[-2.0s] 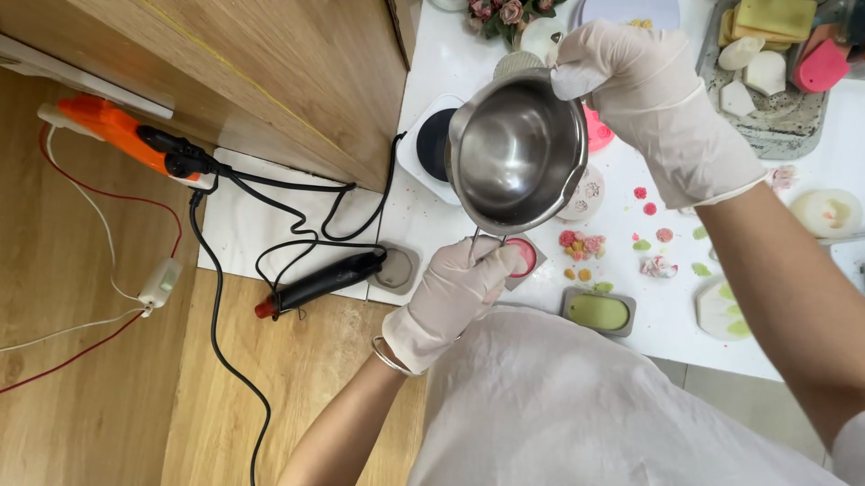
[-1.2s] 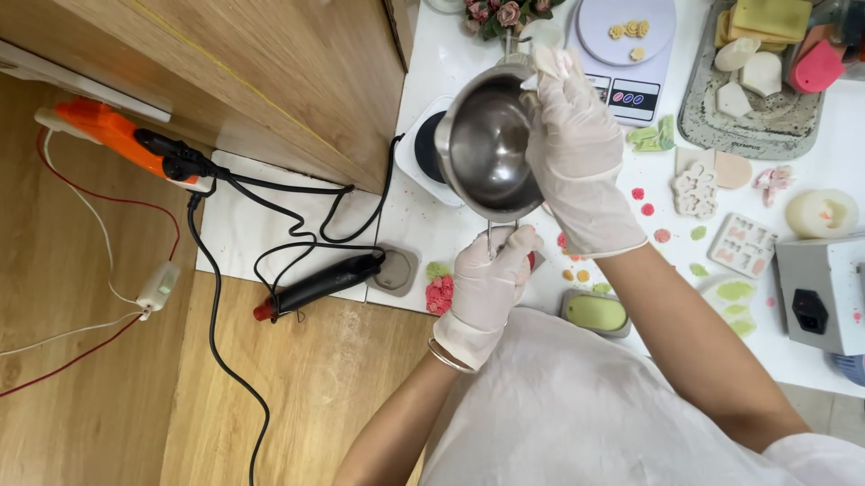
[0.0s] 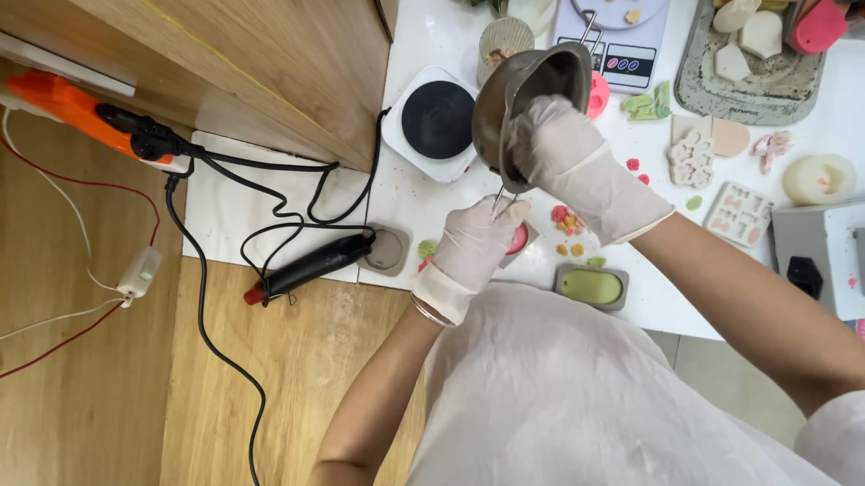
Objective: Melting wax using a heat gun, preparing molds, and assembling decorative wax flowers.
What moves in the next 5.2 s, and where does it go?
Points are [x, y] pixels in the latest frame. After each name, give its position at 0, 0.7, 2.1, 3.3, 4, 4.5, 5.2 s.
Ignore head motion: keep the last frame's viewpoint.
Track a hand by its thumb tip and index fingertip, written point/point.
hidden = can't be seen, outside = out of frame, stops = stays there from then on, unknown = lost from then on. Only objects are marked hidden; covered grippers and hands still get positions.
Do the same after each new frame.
steel melting pot with wire handle: [530, 111] [450, 102] [449, 122] stops
crumpled pink-stained tissue: [522, 135] [556, 179] [701, 226] [701, 226] [701, 226] [701, 226] hidden
grey oval silicone mold: [591, 286] [591, 286] [668, 284] [619, 281] [536, 250] [481, 235] [461, 259]
green wax slab: [591, 286] [591, 286] [680, 283] [623, 281] [541, 252] [494, 235] [465, 130]
left hand: [526, 209]/[517, 223] [469, 155]/[463, 179] [649, 244]/[644, 220] [574, 285]/[570, 282] [506, 275]/[507, 245] [471, 251]/[475, 235] [439, 272]/[439, 269]
right hand: [528, 128]/[532, 120] [558, 188]/[563, 180] [770, 229]/[776, 224] [646, 264]/[642, 267] [563, 199]/[552, 198] [470, 252]/[471, 194] [488, 81]/[485, 76]

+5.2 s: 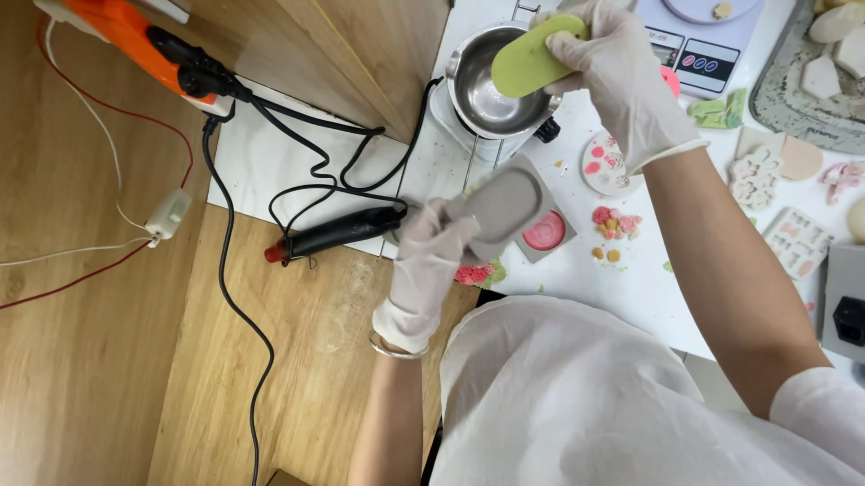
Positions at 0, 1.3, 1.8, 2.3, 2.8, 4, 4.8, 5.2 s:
steel melting pot with wire handle: [500, 84] [500, 84] [500, 84] [500, 84] [500, 84] [500, 84] [487, 69] [495, 55]
grey oval silicone mold: [500, 205] [573, 265] stops
green wax slab: [534, 57] [471, 120] [472, 65] [489, 83] [481, 85] [489, 85] stops
small green wax fragment: hidden hidden hidden hidden [512, 20] [548, 35] [632, 278] [624, 275]
left hand: [472, 220]/[472, 218] [473, 119]/[469, 107] [482, 61]/[472, 47] [502, 76]/[504, 68] [481, 52]/[476, 41] [482, 53]/[482, 31] [488, 150]/[468, 150] [494, 138]/[486, 159]
right hand: [555, 25]/[552, 21] [555, 48]/[540, 36] [514, 35]/[509, 29] [494, 75]/[492, 56] [503, 19]/[501, 18] [554, 19]/[552, 29] [637, 270]/[640, 266] [657, 266]/[658, 256]

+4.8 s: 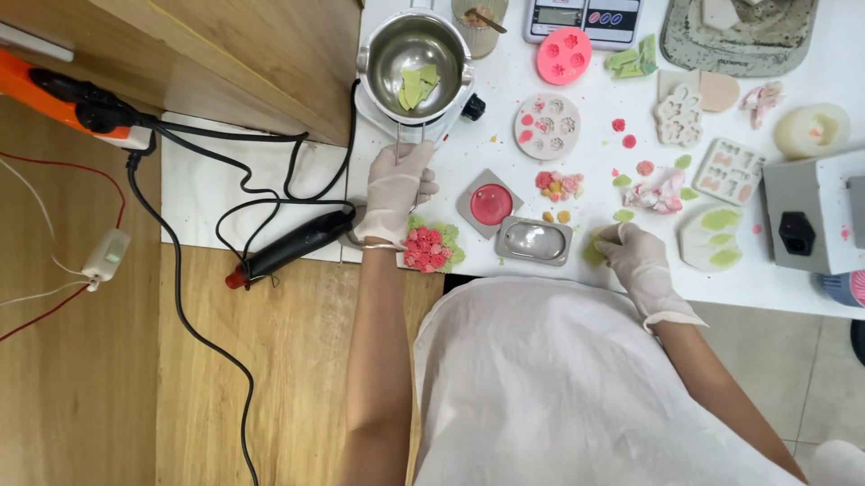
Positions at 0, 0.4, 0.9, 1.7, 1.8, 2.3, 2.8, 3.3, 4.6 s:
black heat gun: [293, 246] [293, 246] [293, 246] [284, 241] [284, 240] [182, 243] [303, 45] [336, 38] [349, 26]
left hand: [429, 147]/[412, 150] [431, 135]/[427, 157] [434, 140]/[428, 157] [338, 240]/[306, 199] [332, 238]/[310, 196] [265, 208]/[155, 168] [376, 22]/outside [390, 21]/outside [391, 7]/outside
right hand: [597, 243]/[601, 238] [613, 236]/[614, 226] [612, 235]/[609, 225] [574, 219]/[571, 209] [567, 219]/[564, 208] [555, 217]/[551, 206] [541, 181]/[538, 170] [605, 188]/[606, 182] [604, 201]/[604, 195]

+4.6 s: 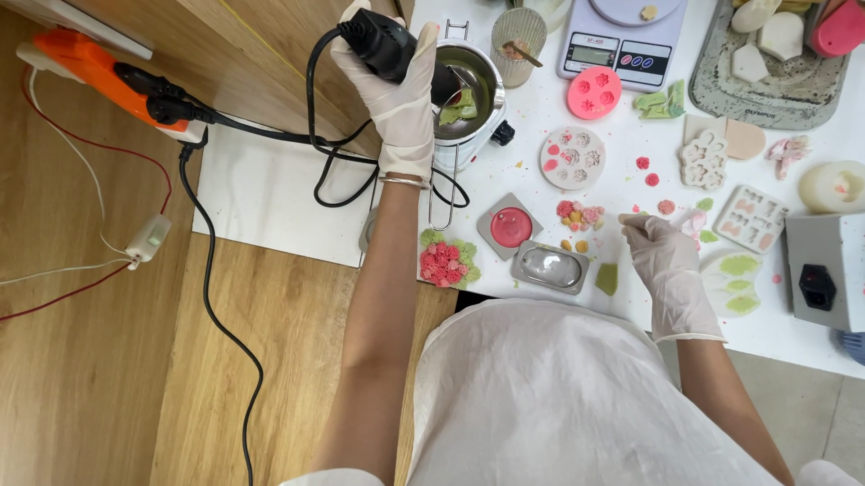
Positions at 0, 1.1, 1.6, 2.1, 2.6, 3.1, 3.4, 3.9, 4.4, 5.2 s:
left hand: [435, 37]/[372, 17] [431, 38]/[372, 18] [429, 42]/[363, 18] [428, 41]/[351, 14] [428, 39]/[360, 16] [429, 38]/[366, 16] [428, 39]/[364, 15] [433, 38]/[372, 13] stops

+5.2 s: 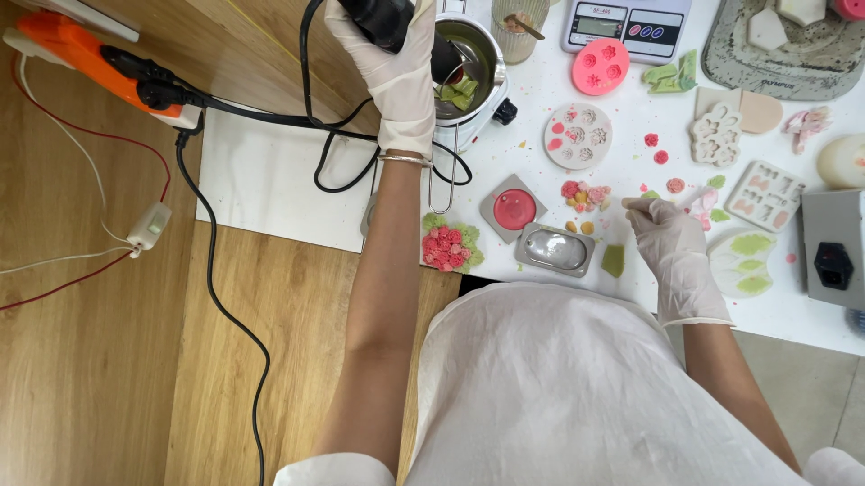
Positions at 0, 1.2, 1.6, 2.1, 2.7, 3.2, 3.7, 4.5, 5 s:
black heat gun: [401, 31] [394, 31] [366, 42] [365, 42] [364, 41] [363, 44] [367, 38] stops
small gold spoon: [524, 27] [524, 27] [553, 3] [551, 2] [549, 14] [547, 6] outside [557, 33] [545, 19]
left hand: [431, 11]/outside [429, 4]/outside [404, 17]/outside [405, 11]/outside [404, 17]/outside [402, 19]/outside [407, 13]/outside [408, 17]/[330, 3] [409, 13]/[340, 10]
right hand: [631, 216]/[630, 209] [567, 108]/[612, 19] outside [577, 25]/[565, 0] [572, 66]/[573, 9] [557, 17]/[555, 44] [559, 6]/[543, 2] outside/[549, 4] [540, 0]/[544, 23]

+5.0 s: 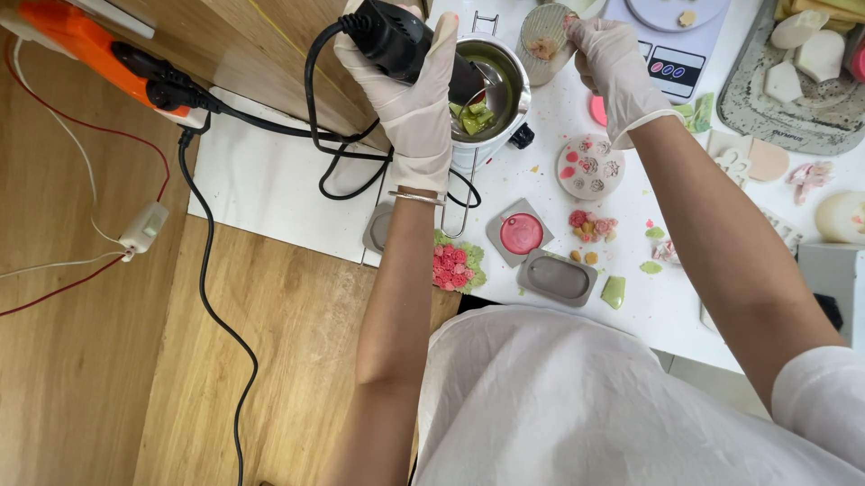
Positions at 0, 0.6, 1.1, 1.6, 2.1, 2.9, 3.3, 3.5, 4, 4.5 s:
small gold spoon: [581, 47] [581, 37] [611, 74] [595, 19] [610, 28] [629, 40] [649, 45] [658, 69] [621, 99] [598, 44]
left hand: [454, 30]/[386, 20] [451, 34]/[381, 20] [453, 31]/[384, 16] [452, 34]/[371, 9] stops
right hand: [571, 27]/[573, 49] [571, 30]/[597, 41] [605, 9]/[571, 37] [586, 11]/[584, 18] [563, 11]/[575, 22] [590, 20]/[599, 18] [612, 32]/[611, 36] [613, 58]/[617, 60] [627, 57]/[618, 75] [601, 52]/[596, 42]

